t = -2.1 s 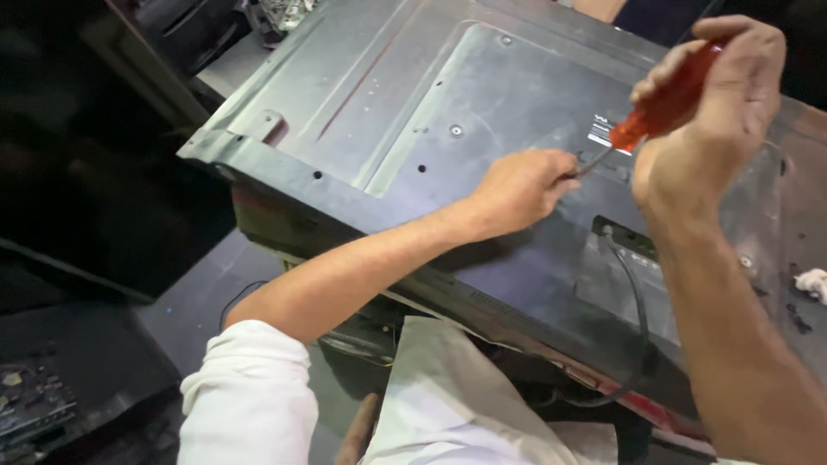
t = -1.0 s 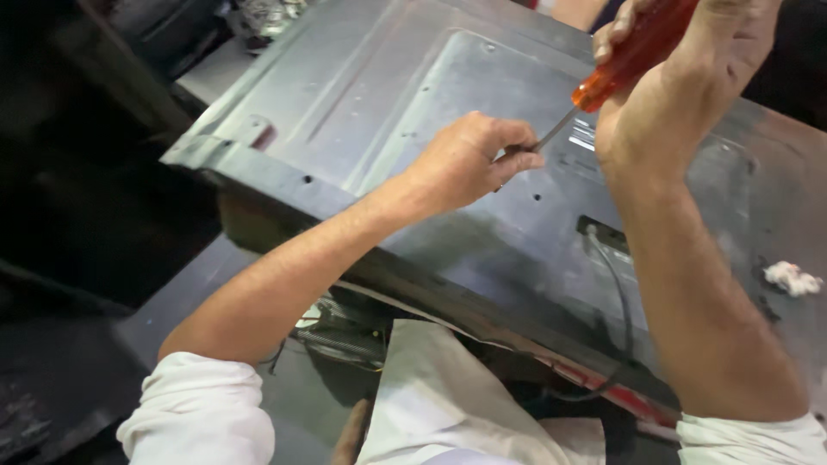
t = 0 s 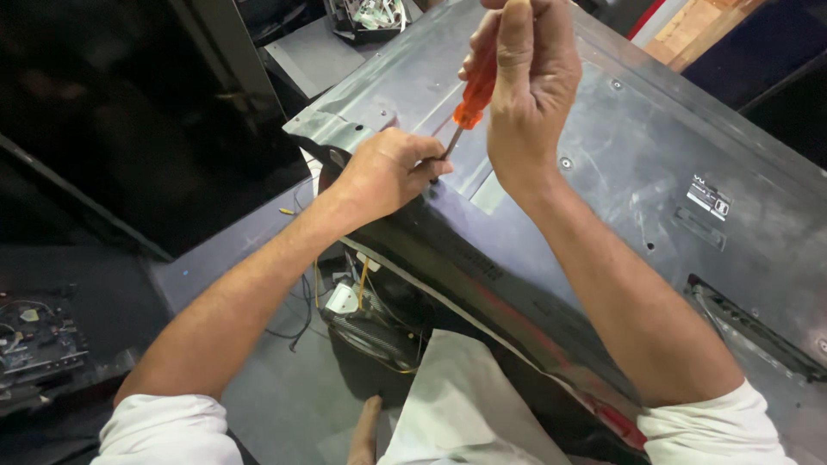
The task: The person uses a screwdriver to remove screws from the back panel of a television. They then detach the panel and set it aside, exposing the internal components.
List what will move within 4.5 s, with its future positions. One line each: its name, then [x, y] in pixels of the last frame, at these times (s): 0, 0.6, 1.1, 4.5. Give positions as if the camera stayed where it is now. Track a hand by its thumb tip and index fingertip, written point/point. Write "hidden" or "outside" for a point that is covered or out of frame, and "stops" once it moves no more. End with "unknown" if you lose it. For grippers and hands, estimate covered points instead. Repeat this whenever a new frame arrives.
orange-handled screwdriver: [472, 106] [462, 80] [380, 5] outside
left hand: [446, 170]/[441, 165] [454, 142]/[432, 144] [380, 63]/[374, 67] [417, 66]/[411, 68]
right hand: [517, 12]/[491, 26] outside/[481, 1] outside outside

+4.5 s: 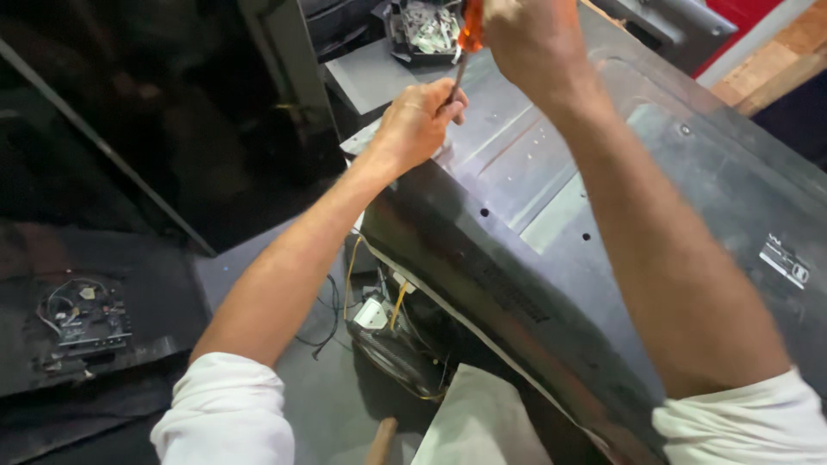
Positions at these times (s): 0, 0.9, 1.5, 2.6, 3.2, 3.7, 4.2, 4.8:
orange-handled screwdriver: [472, 35] [475, 47] [482, 26] outside [388, 30] [371, 36] [360, 51] [357, 48]
left hand: [466, 103]/[460, 104] [458, 126]/[450, 121] [452, 151]/[445, 136] [407, 102]/[403, 106] [368, 116]/[369, 111] [359, 110]/[359, 111] [354, 110]/[350, 112] [365, 98]/[342, 113]
right hand: outside/[474, 8] [463, 66]/[466, 75] [467, 57]/[469, 60] outside [369, 39]/outside [353, 39]/outside outside outside

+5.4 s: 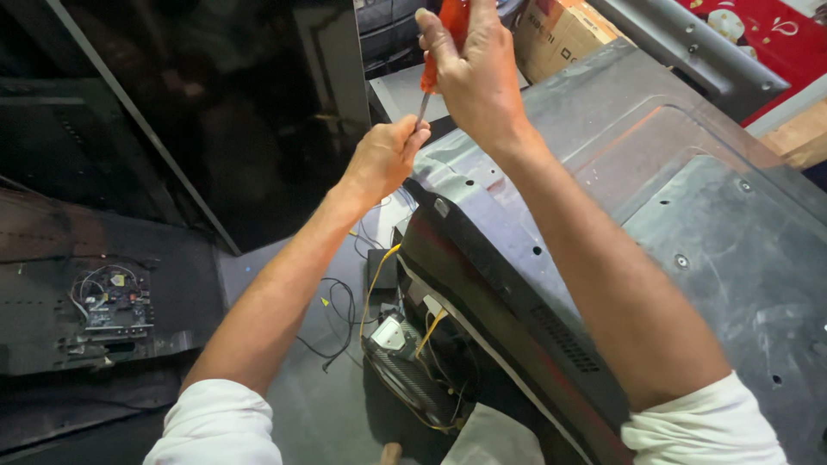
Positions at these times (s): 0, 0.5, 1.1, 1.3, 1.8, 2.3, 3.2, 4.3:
orange-handled screwdriver: [433, 70] [434, 69] [439, 68] [450, 70] [484, 59] [568, 70] [531, 99] [529, 98]
left hand: [429, 129]/[420, 132] [423, 135]/[423, 132] [416, 130]/[416, 130] [428, 144]/[417, 134] [427, 157]/[420, 153] [445, 141]/[452, 157] [492, 176]/[490, 169] [514, 157]/[503, 158]
right hand: [419, 19]/[441, 12] [419, 89]/[418, 95] [426, 88]/[420, 89] [433, 85]/[427, 86] [461, 63]/[481, 49] [545, 57]/[580, 30] [580, 7]/[587, 6] outside/[553, 43]

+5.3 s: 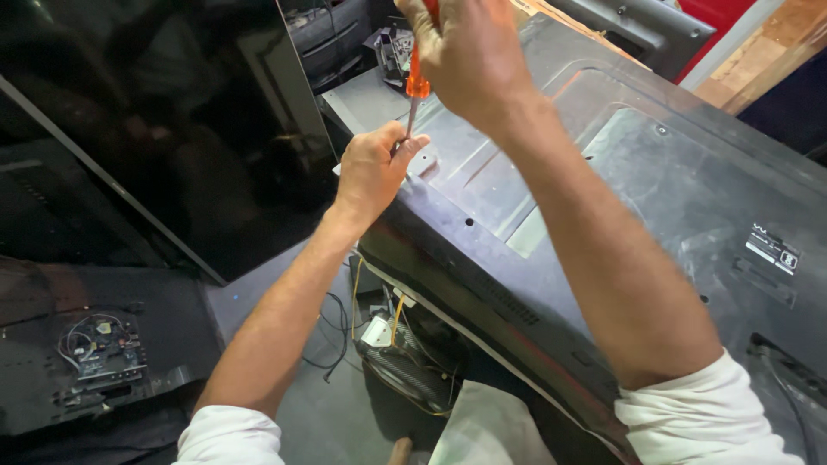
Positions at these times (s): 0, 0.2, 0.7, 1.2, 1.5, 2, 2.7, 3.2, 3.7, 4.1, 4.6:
orange-handled screwdriver: [419, 80] [412, 85] [400, 78] [402, 80] [402, 81] [402, 80] [576, 4] [695, 52] [674, 67] [676, 82] [671, 80]
left hand: [424, 139]/[403, 148] [422, 139]/[413, 145] [416, 146]/[410, 151] [405, 153]/[408, 147] [411, 152]/[407, 147] [406, 150]/[402, 136] [479, 162]/[478, 159] [624, 110]/[604, 130] [641, 135]/[623, 135] [639, 138]/[628, 140] [644, 142]/[640, 134]
right hand: outside/[423, 8] [389, 18]/[397, 19] [387, 60]/[390, 58] [395, 104]/[391, 104] [397, 104]/[391, 101] [393, 105]/[391, 108] [552, 33]/[534, 41] [667, 69]/[656, 82] [655, 83]/[646, 96] [654, 98]/[651, 104] [648, 100]/[643, 112]

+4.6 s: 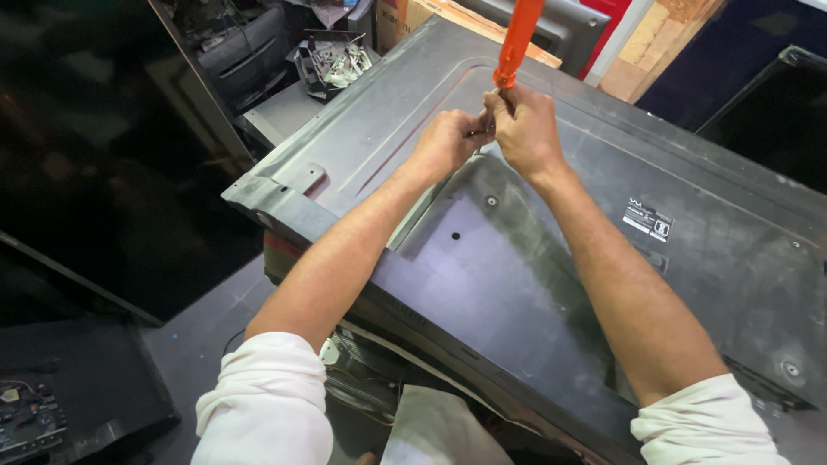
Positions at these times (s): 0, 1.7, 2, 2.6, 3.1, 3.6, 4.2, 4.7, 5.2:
orange-handled screwdriver: [507, 74] [508, 78] [517, 79] [504, 75] [508, 63] [507, 72] [511, 66] [510, 67] [545, 44]
left hand: [498, 135]/[496, 128] [502, 127]/[481, 136] [502, 126]/[485, 134] [500, 121]/[480, 131] [499, 128]/[481, 134] [495, 129]/[493, 128] stops
right hand: [488, 95]/[489, 107] [498, 18]/[513, 16] [512, 35]/[523, 31] [498, 23]/[520, 26] [489, 58]/[509, 48] [493, 90]/[495, 92] [500, 83]/[498, 84] [495, 80]/[495, 86] [524, 53]/[520, 58]

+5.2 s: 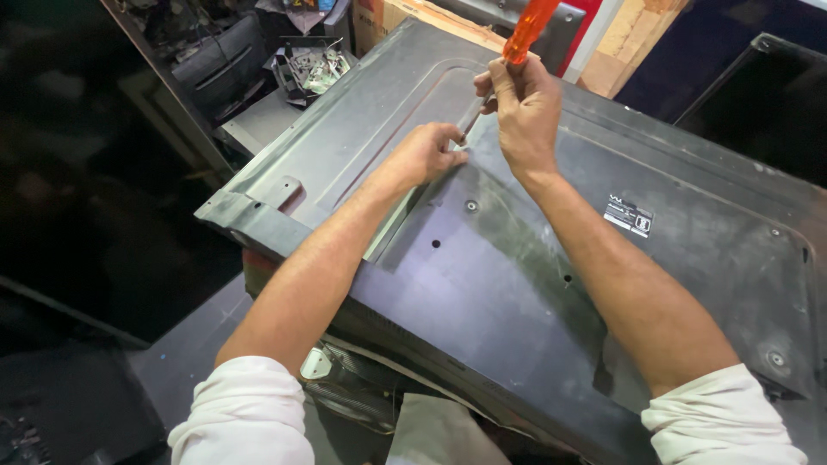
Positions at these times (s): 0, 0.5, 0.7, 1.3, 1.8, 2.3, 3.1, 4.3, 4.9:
orange-handled screwdriver: [517, 52] [629, 99] [682, 123] [764, 139] [661, 32] [620, 2] [548, 20] [526, 64] [521, 67]
left hand: [470, 157]/[465, 141] [463, 138]/[459, 137] [453, 127]/[447, 133] [426, 130]/[434, 140] [398, 129]/[389, 160] [399, 172]/[385, 198] [413, 175]/[397, 194] [512, 107]/[507, 114] [509, 107]/[520, 102]
right hand: [496, 62]/[492, 67] [609, 88]/[620, 78] [656, 111]/[682, 94] [790, 88]/[784, 108] [648, 14]/outside [597, 18]/outside [524, 44]/outside [518, 34]/[549, 22] [527, 36]/[543, 14]

